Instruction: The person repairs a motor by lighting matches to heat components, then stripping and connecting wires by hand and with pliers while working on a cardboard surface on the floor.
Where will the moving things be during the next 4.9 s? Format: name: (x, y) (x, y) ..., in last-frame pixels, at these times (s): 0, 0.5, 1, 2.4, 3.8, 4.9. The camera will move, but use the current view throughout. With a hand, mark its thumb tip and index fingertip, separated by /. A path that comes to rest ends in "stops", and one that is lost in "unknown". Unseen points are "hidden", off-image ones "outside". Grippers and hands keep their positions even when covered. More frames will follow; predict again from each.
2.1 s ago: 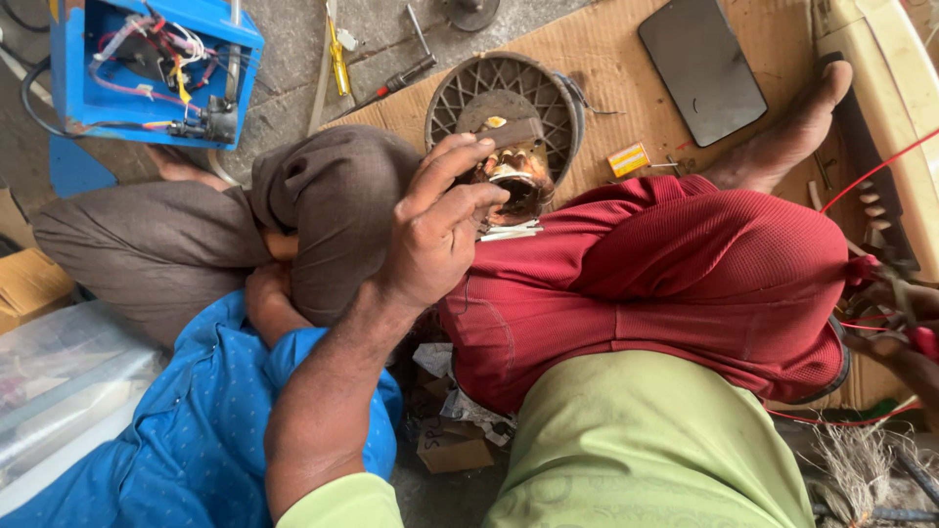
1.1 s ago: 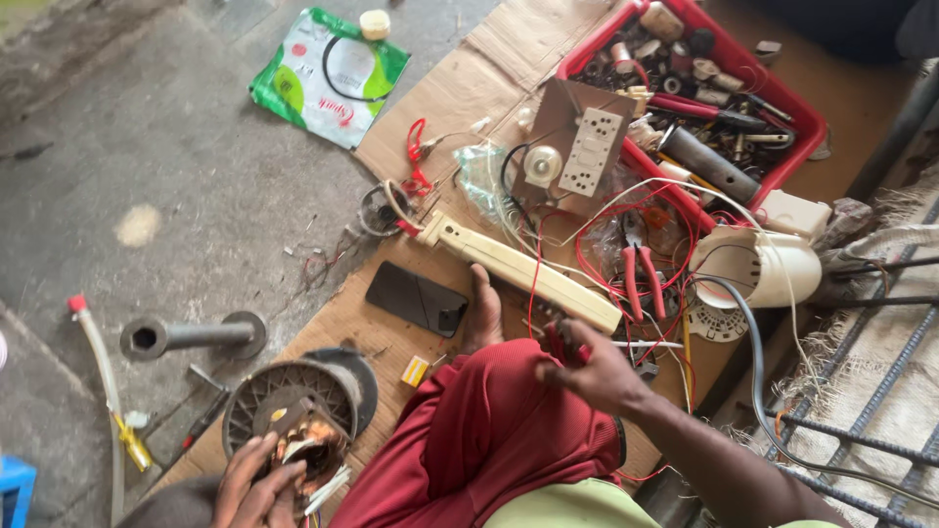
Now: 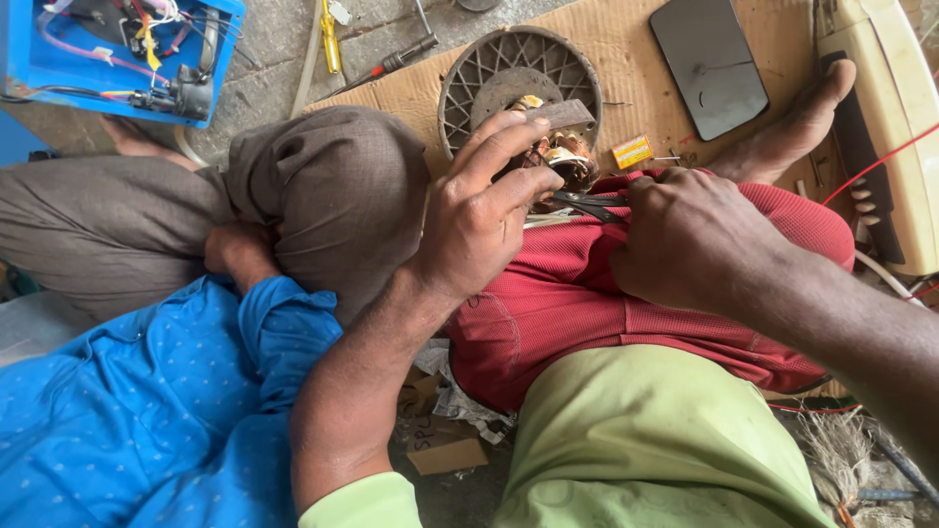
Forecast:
copper-wound motor stator: (560, 153) (560, 154) (558, 154) (552, 152) (515, 116) (515, 116)
red-handled wire stripper pliers: (593, 205) (581, 209) (576, 214) (565, 209) (823, 246) (877, 241)
left hand: (535, 183)/(550, 178) (533, 187)/(550, 181) (532, 188)/(550, 180) (533, 188)/(539, 177) (411, 139)/(383, 104) (470, 180)/(467, 166)
right hand: (633, 252)/(661, 240) (614, 254)/(644, 251) (618, 258)/(634, 257) (605, 255)/(618, 247) (813, 303)/(786, 246) (847, 278)/(834, 216)

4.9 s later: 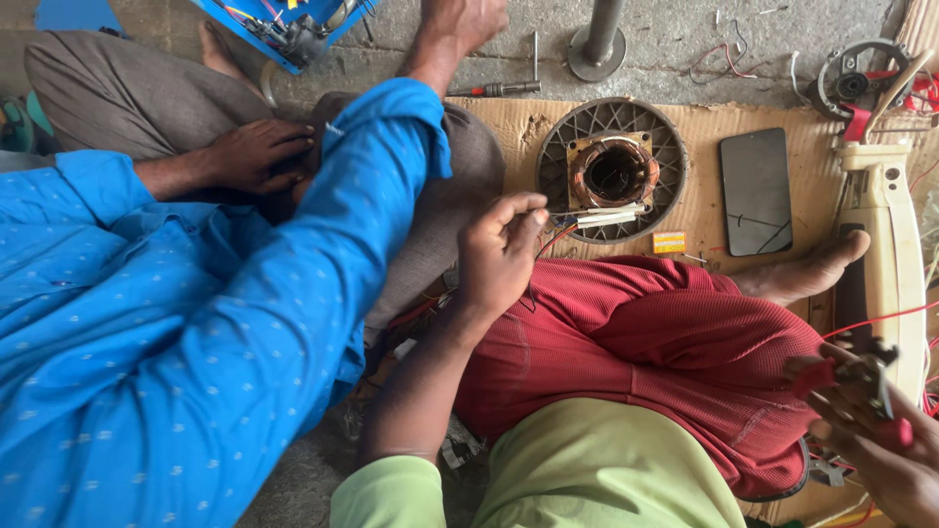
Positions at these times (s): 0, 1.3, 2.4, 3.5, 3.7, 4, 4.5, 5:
red-handled wire stripper pliers: (866, 387) (751, 435) stops
left hand: (542, 214)/(543, 202) (579, 191)/(571, 150) (585, 192)/(585, 159) (590, 204)/(591, 190) (594, 198)/(596, 187) (592, 202)/(597, 190) (611, 205)/(613, 192) (583, 205)/(585, 189)
right hand: (819, 415)/(817, 361) (789, 325)/(790, 306) (777, 314)/(780, 300) (779, 312)/(784, 298) stops

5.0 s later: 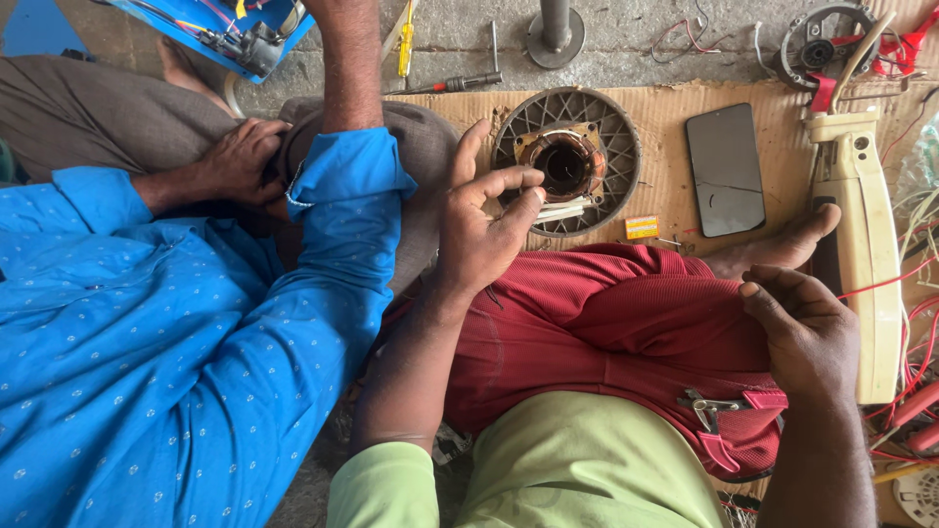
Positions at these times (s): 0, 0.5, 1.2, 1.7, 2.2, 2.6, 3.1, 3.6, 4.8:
left hand: (537, 195)/(538, 179) (538, 193)/(539, 182) (511, 183)/(509, 158) (551, 190)/(549, 170) (569, 184)/(570, 170) (568, 184)/(563, 191) (568, 177)/(560, 178) (547, 163)/(550, 160) (552, 180)/(547, 177)
right hand: (750, 289)/(756, 273) (750, 287)/(755, 272) (750, 287)/(756, 271) (731, 267)/(736, 248) (695, 268)/(695, 250) (707, 267)/(701, 250) stops

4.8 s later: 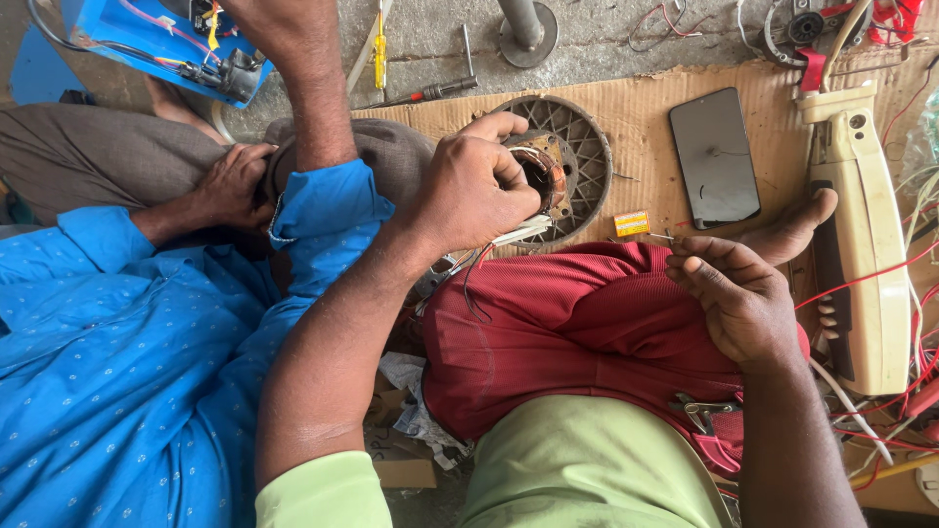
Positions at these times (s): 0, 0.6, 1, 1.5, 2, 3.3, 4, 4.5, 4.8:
copper-wound motor stator: (534, 176) (534, 176) (534, 176) (534, 176) (534, 176) (534, 176) (534, 176) (538, 168) (554, 168)
left hand: (521, 192)/(517, 190) (519, 192)/(524, 177) (532, 195)/(530, 200) (531, 188)/(521, 185) (521, 189)/(524, 177) (447, 171)/(445, 149) (596, 283)/(565, 233) (578, 252)/(558, 206) (560, 248)/(542, 200)
right hand: (699, 263)/(693, 244) (699, 263)/(693, 244) (701, 261)/(693, 243) (701, 261)/(693, 244) (703, 261)/(694, 244) (699, 236)/(691, 221) (581, 232)/(567, 120) (568, 218)/(553, 113) (565, 222)/(576, 123)

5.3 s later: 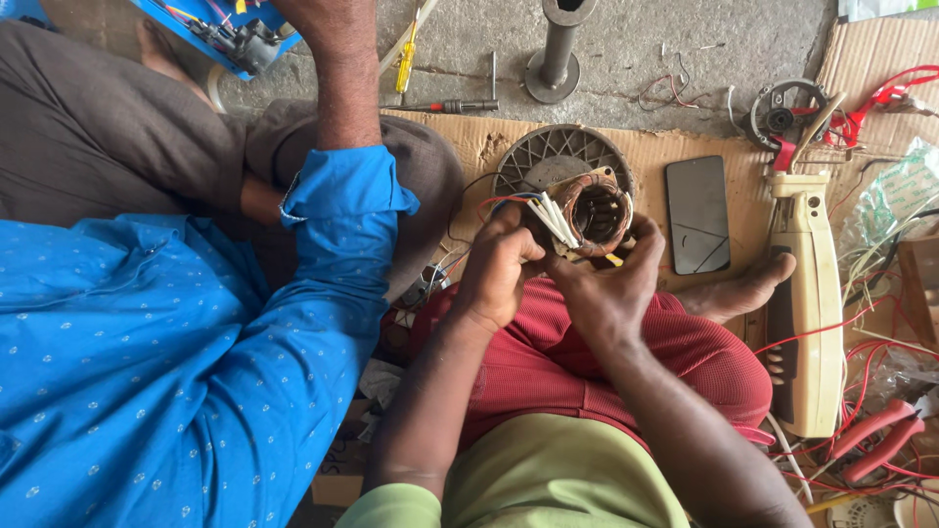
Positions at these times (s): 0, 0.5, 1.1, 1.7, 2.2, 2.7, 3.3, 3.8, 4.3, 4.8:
copper-wound motor stator: (593, 214) (578, 221) (577, 223) (577, 227) (575, 226) (573, 229) (574, 223) stops
left hand: (535, 248)/(546, 209) (526, 240)/(542, 221) (505, 228)/(500, 208) (564, 216)/(566, 194) (564, 208)/(571, 194) (565, 212)/(568, 191) (553, 219)/(554, 209) (561, 216)/(559, 207) (554, 230)/(554, 221) (552, 239)/(557, 230)
right hand: (548, 251)/(627, 214) (534, 268)/(616, 223) (624, 242)/(623, 217) (611, 231)/(602, 208) (588, 225)/(590, 189) (584, 211)/(582, 196) (593, 231)/(598, 209) (529, 317)/(544, 248) (605, 264)/(601, 245) (601, 236)/(581, 215)

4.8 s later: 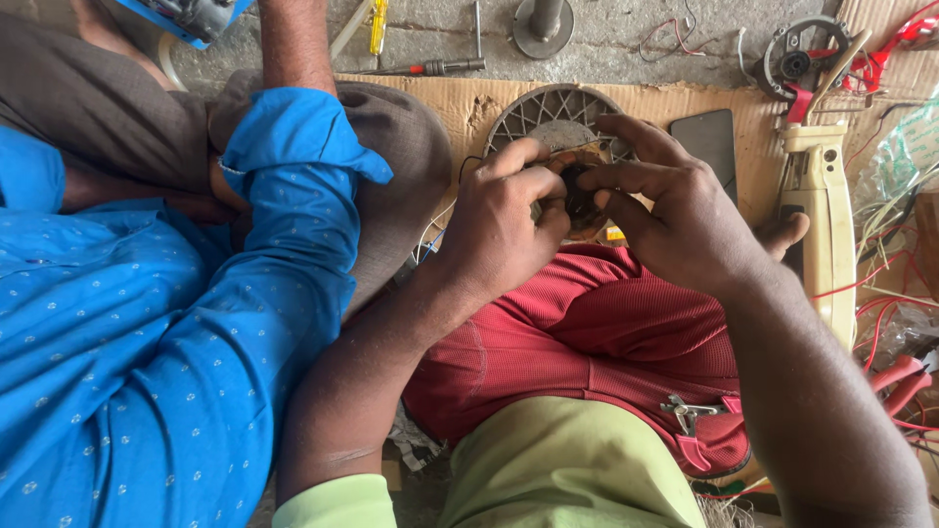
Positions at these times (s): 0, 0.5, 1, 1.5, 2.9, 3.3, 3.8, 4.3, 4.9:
right hand: (607, 203)/(583, 181) (599, 204)/(578, 189) (588, 210)/(577, 201) (584, 212)/(579, 205) (595, 197)/(566, 176) (597, 207)/(567, 188) (592, 226)/(572, 190) (668, 219)/(665, 194) (667, 226)/(668, 209)

